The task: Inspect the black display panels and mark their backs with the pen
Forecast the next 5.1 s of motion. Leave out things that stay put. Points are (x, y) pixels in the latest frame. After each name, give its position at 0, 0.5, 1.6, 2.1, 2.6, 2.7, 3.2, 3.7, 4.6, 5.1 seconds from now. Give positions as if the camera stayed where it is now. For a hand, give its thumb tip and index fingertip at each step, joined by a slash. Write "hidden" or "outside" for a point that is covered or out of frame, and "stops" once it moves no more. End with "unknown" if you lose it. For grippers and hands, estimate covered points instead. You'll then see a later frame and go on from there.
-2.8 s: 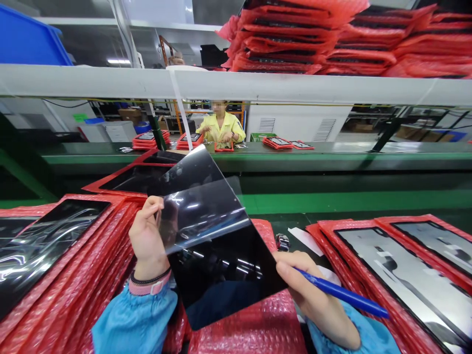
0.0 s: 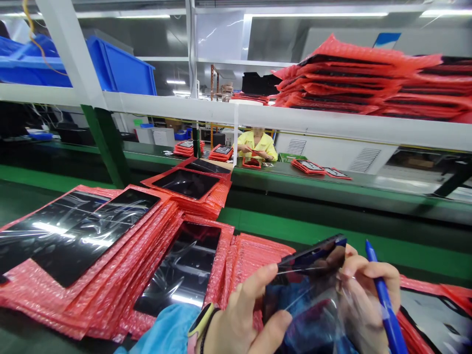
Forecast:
blue pen: (384, 300) (385, 291) (385, 292) (388, 300) (391, 308) (374, 304) (319, 287) (317, 300) (315, 303) (336, 331)
black display panel: (304, 300) (290, 295) (286, 292) hidden (297, 301) (289, 308) (273, 330) (282, 342) (182, 275) (189, 285)
red bubble wrap sleeve: (254, 256) (254, 256) (254, 256) (254, 256) (254, 256) (254, 256) (254, 256) (271, 336) (185, 284) (207, 288)
left hand: (274, 327)/(262, 260) (247, 244)/(252, 219) (246, 234)/(249, 213) (248, 329)/(248, 232) (271, 283)/(262, 236) (256, 253)/(252, 233) (239, 291)/(230, 289) (260, 296)/(257, 270) (170, 258)/(170, 245) (204, 270)/(207, 258)
right hand: (340, 271)/(364, 274) (340, 255)/(354, 262) (337, 261)/(351, 258) unknown

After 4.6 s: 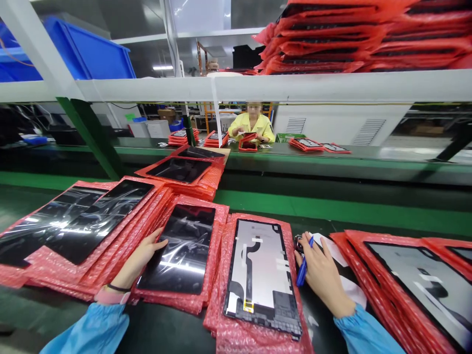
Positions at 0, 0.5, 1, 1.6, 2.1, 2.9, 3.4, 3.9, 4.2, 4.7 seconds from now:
blue pen: (305, 264) (316, 280) (311, 281) (314, 280) (374, 290) (345, 264) (347, 257) (345, 276) (333, 273) (331, 234)
black display panel: (179, 248) (181, 251) (171, 236) stops
black display panel: (261, 273) (261, 273) (259, 272) (261, 270) (260, 249) (247, 229) (249, 236) (248, 233) (248, 227) (270, 212)
red bubble wrap sleeve: (181, 254) (173, 227) stops
left hand: (170, 237)/(170, 226) (201, 243)/(203, 234) (234, 257)/(236, 246) (249, 250)/(244, 241) (249, 229)/(245, 212) (230, 204)/(221, 182) (229, 201)/(224, 181) (228, 203)/(223, 182) (229, 203)/(225, 185) (242, 224)/(260, 216)
right hand: (296, 253)/(295, 240) (304, 256)/(282, 257) (277, 273)/(293, 290) (278, 265)/(292, 284) (334, 251)/(319, 247) (288, 231)/(288, 239) (295, 231)/(285, 221) (291, 233)/(274, 229) (290, 230)/(277, 231) (337, 222)/(286, 204)

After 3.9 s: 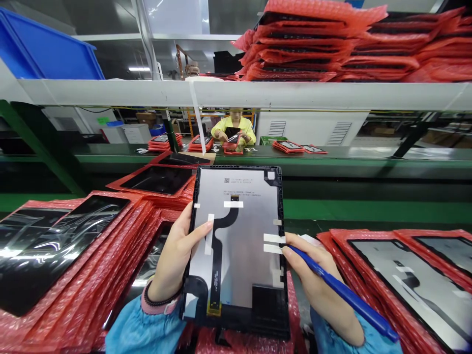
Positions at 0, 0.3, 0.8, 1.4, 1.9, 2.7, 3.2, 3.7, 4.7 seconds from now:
blue pen: (339, 289) (326, 285) (323, 246) (329, 279) (345, 286) (326, 285) (330, 288) (334, 292) (297, 299)
black display panel: (237, 248) (237, 241) (259, 223) (259, 231) (263, 232) (226, 223) (216, 239) (228, 263) (229, 267)
left hand: (214, 218)/(208, 194) (215, 218)/(210, 197) (230, 241)/(249, 230) (242, 264)/(252, 262) (203, 211)/(203, 214) (161, 207)/(165, 212) (157, 205)/(159, 213) (167, 220)/(177, 235) (176, 242)/(196, 255)
right hand: (282, 245)/(265, 242) (281, 241)/(268, 243) (328, 234)/(275, 214) (303, 268)/(279, 233) (314, 268)/(285, 243) (276, 257)/(263, 233) unknown

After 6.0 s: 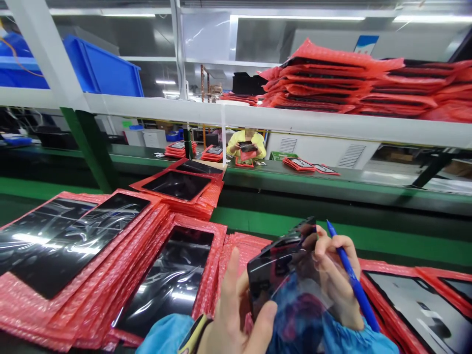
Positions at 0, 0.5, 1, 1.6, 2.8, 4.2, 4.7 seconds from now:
blue pen: (353, 279) (351, 272) (358, 268) (361, 279) (375, 310) (280, 242) (323, 287)
black display panel: (291, 293) (281, 290) (276, 294) (275, 294) (289, 316) (249, 283) (183, 281)
red bubble wrap sleeve: (247, 251) (247, 251) (247, 251) (247, 251) (247, 251) (233, 282) (181, 280)
left hand: (260, 304)/(214, 251) (259, 303)/(244, 239) (235, 234)/(236, 211) (231, 227)/(236, 208) (211, 268)/(235, 225) (221, 256)/(213, 220) (159, 264)/(161, 257)
right hand: (318, 251)/(332, 247) (314, 246)/(325, 244) (323, 245)/(337, 243) (319, 245)/(332, 241) (321, 266)/(349, 252) (267, 227)/(265, 224) (308, 272)/(309, 262)

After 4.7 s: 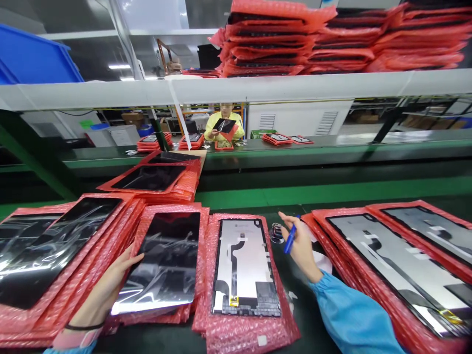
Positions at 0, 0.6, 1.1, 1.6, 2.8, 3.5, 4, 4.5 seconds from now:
blue pen: (291, 237) (286, 247) (300, 278) (287, 276) (332, 263) (316, 249) (301, 250) (288, 246)
black display panel: (164, 261) (163, 260) (165, 261) (149, 253) stops
black display panel: (245, 265) (245, 265) (245, 265) (242, 265) (238, 235) (229, 217) (213, 208) (214, 203)
red bubble wrap sleeve: (167, 262) (164, 263) (149, 250) stops
left hand: (144, 254)/(146, 248) (140, 249)/(142, 249) (174, 248)/(172, 237) (219, 254)/(220, 248) (221, 218)/(220, 206) (208, 210)/(204, 192) (195, 211)/(187, 200) (204, 226)/(199, 228)
right hand: (279, 228)/(280, 220) (281, 240)/(275, 228) (283, 256)/(267, 260) (257, 270)/(272, 283) (293, 226)/(281, 230) (268, 221)/(271, 230) (264, 214)/(261, 215) (267, 211)/(266, 210)

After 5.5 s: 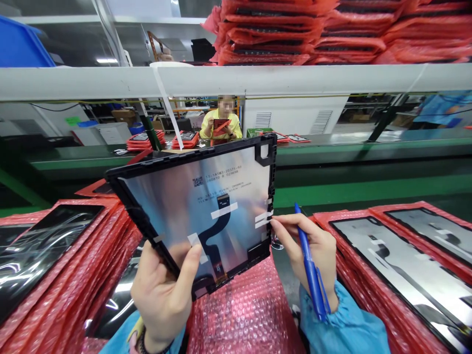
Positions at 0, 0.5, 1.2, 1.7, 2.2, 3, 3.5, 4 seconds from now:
blue pen: (310, 264) (306, 264) (328, 255) (314, 264) (320, 255) (320, 234) (311, 265) hidden
black display panel: (206, 211) (209, 214) (212, 218) (227, 226) (233, 233) (246, 229) (254, 221) (241, 225)
left hand: (196, 244)/(190, 249) (196, 252)/(192, 253) (199, 238)/(190, 233) (204, 230)/(188, 204) (208, 225)/(200, 202) (225, 248)/(251, 231) (220, 252)/(229, 253) (174, 213)/(173, 213)
right hand: (271, 221)/(272, 222) (274, 222)/(274, 226) (274, 218)/(280, 222) (269, 226)/(268, 233) (269, 222)/(274, 237) (297, 214)/(272, 227) (280, 248)/(268, 214) unknown

